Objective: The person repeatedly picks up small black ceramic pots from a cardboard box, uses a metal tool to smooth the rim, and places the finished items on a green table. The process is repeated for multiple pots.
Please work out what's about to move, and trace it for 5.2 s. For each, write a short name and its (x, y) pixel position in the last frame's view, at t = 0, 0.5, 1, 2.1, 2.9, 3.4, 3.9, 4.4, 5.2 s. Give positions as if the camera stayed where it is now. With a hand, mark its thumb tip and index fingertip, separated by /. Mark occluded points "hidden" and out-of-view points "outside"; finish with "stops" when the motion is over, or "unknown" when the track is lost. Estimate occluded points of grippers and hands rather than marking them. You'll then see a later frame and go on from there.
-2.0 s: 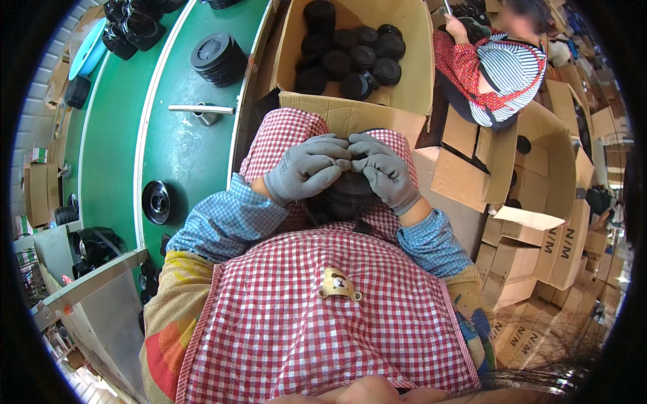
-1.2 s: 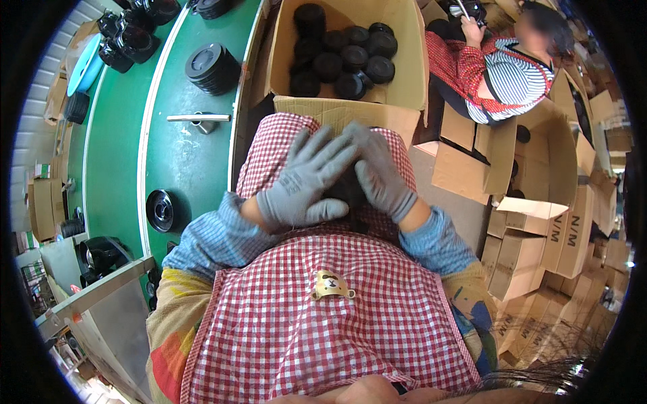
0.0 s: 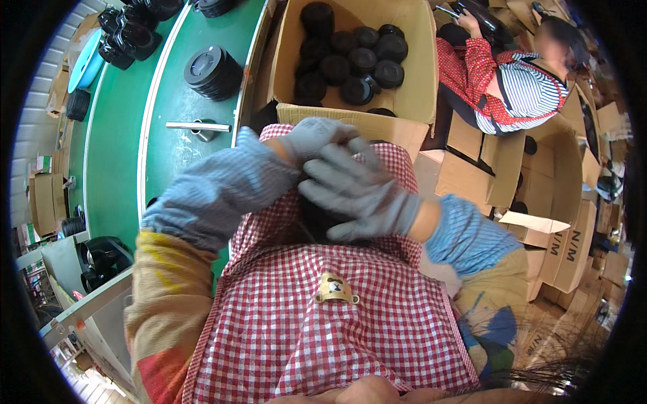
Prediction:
black thermos jug body: (323, 220) (336, 223) (330, 228) (338, 228) (335, 230) (335, 227) stops
black round base cap: (334, 187) (342, 197) (338, 201) (339, 197) (337, 192) stops
metal T-handle tool: (201, 127) (201, 127) (201, 127) (201, 127) (201, 127) (201, 127) (201, 127) (340, 180) (346, 180)
left hand: (350, 159)/(358, 146) (357, 191)/(380, 172) (355, 180)/(361, 171) (315, 238)/(344, 191) (346, 170)/(357, 158) (375, 170)/(372, 165) (186, 137)/(187, 130) (315, 182)/(323, 158) (334, 164)/(337, 166)
right hand: (335, 240)/(303, 187) (361, 224)/(332, 180) (354, 230)/(322, 200) (347, 244)/(349, 187) (364, 231)/(340, 171) (311, 234)/(284, 207) (391, 155)/(393, 125) (372, 188)/(358, 149) (361, 199)/(343, 148)

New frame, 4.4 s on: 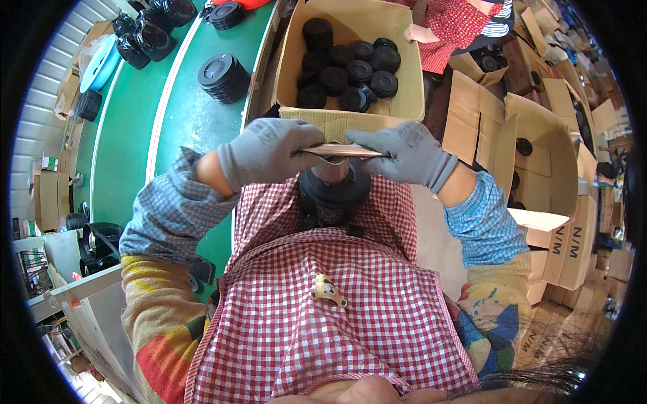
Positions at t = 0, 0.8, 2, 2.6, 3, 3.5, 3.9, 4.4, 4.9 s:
metal T-handle tool: (334, 155) (340, 159) (341, 156) (337, 149) (349, 140) (339, 151) (345, 148) (358, 152) (334, 153)
left hand: (312, 161)/(320, 142) (330, 151)/(334, 155) (327, 152)/(321, 150) (344, 140)/(340, 144) (345, 167)/(358, 147) (400, 215)/(395, 204) (370, 219)/(372, 212) (340, 202)/(329, 201) (331, 183)/(322, 167)
right hand: (364, 168)/(351, 135) (355, 182)/(337, 135) (374, 179)/(345, 147) (345, 210)/(314, 180) (378, 131)/(329, 127) (323, 127)/(314, 155) (343, 120)/(339, 142) (364, 179)/(367, 152) (334, 174)/(335, 146)

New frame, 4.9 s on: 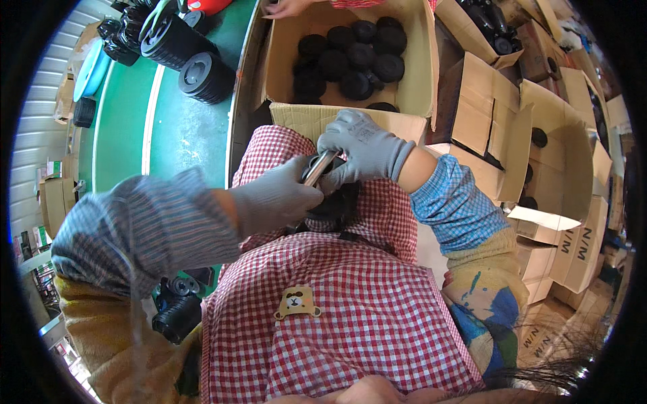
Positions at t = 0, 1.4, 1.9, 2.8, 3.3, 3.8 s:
black thermos jug body: (334, 214) (321, 220) (326, 225) stops
black round base cap: (332, 190) (318, 182) (321, 196) stops
metal T-handle tool: (319, 170) (418, 168) (361, 176) (321, 172) (320, 181) (324, 181)
left hand: (317, 203)/(310, 180) (293, 222)/(305, 188) (255, 187)/(259, 163) (293, 167)/(306, 147) (292, 182)/(295, 172) (306, 171)/(297, 169)
right hand: (323, 187)/(326, 152) (418, 184)/(414, 182) (375, 201)/(384, 170) (333, 192)/(354, 172) (330, 197)/(353, 183) (335, 197)/(320, 162)

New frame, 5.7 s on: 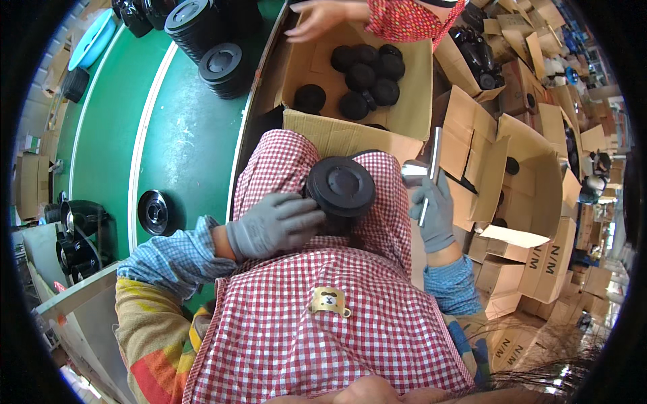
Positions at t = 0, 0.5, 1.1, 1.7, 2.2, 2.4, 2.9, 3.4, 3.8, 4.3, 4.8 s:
black thermos jug body: (336, 218) (320, 199) (160, 132) (131, 44) (132, 32) stops
black round base cap: (341, 184) (319, 156) (193, 153) hidden hidden hidden hidden hidden hidden hidden hidden
metal T-handle tool: (429, 174) (420, 208) (401, 168) (347, 137) (215, 130) (196, 149) stops
black thermos jug body: hidden hidden (80, 217) (80, 217) (80, 217) (80, 217) (78, 207) (264, 162) (339, 220) (334, 209) (338, 200)
left hand: (300, 235)/(315, 233) (293, 225)/(293, 222) (142, 166)/(146, 152) (132, 50)/(127, 54) (144, 62)/(131, 61) (115, 132)/(93, 127) (88, 209)/(79, 210) (237, 204)/(228, 195) (309, 244)/(314, 238) (208, 97)/(204, 81) (215, 89)/(213, 69)
right hand: (425, 177)/(422, 168) (414, 210)/(416, 194) (396, 178)/(401, 156) (351, 163)/(356, 140) (237, 146)/(229, 122) (215, 160)/(207, 138) (316, 124)/(309, 102) (334, 147)/(326, 105) (358, 195)/(351, 173) (344, 226)/(326, 187) (341, 184)/(352, 156)

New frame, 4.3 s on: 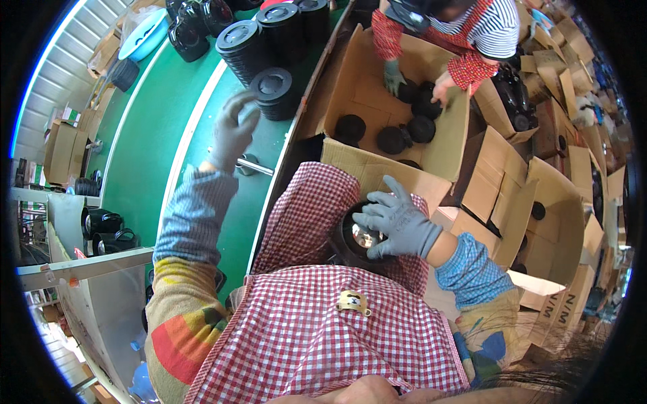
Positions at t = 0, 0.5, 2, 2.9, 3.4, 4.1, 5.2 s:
black thermos jug body: (361, 237) (367, 228) (365, 258) (365, 260) (364, 257) stops
black round base cap: (271, 84) (268, 85) (376, 236) (380, 231) stops
left hand: (259, 116)/(256, 100) (264, 109)/(264, 89) (365, 226)/(377, 220) (365, 244)/(377, 227) (365, 235)/(375, 224) (366, 244)/(369, 184) (389, 202)/(390, 198)
right hand: (369, 254)/(357, 216) (371, 215)/(384, 190) (386, 234)/(389, 238) (382, 259)/(380, 225) (380, 253)/(380, 223) (376, 249)/(377, 215) (384, 256)/(373, 203)

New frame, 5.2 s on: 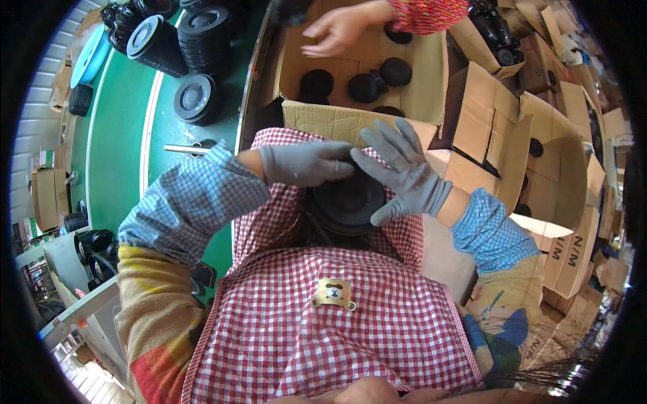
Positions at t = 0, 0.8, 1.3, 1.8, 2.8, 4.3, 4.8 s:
metal T-handle tool: (197, 149) (197, 149) (197, 149) (234, 148) (346, 182) (367, 183) (336, 176)
left hand: (358, 160)/(362, 154) (362, 175)/(377, 161) (232, 138)/(232, 120) (212, 165)/(212, 152) (333, 179)/(348, 164) (357, 249)/(365, 239) (326, 202)/(337, 157)
right hand: (361, 224)/(336, 167) (362, 226)/(335, 201) (386, 195)/(388, 147) (344, 169)/(339, 113) (370, 211)/(356, 167) (371, 211)/(367, 168) (344, 189)/(342, 159)

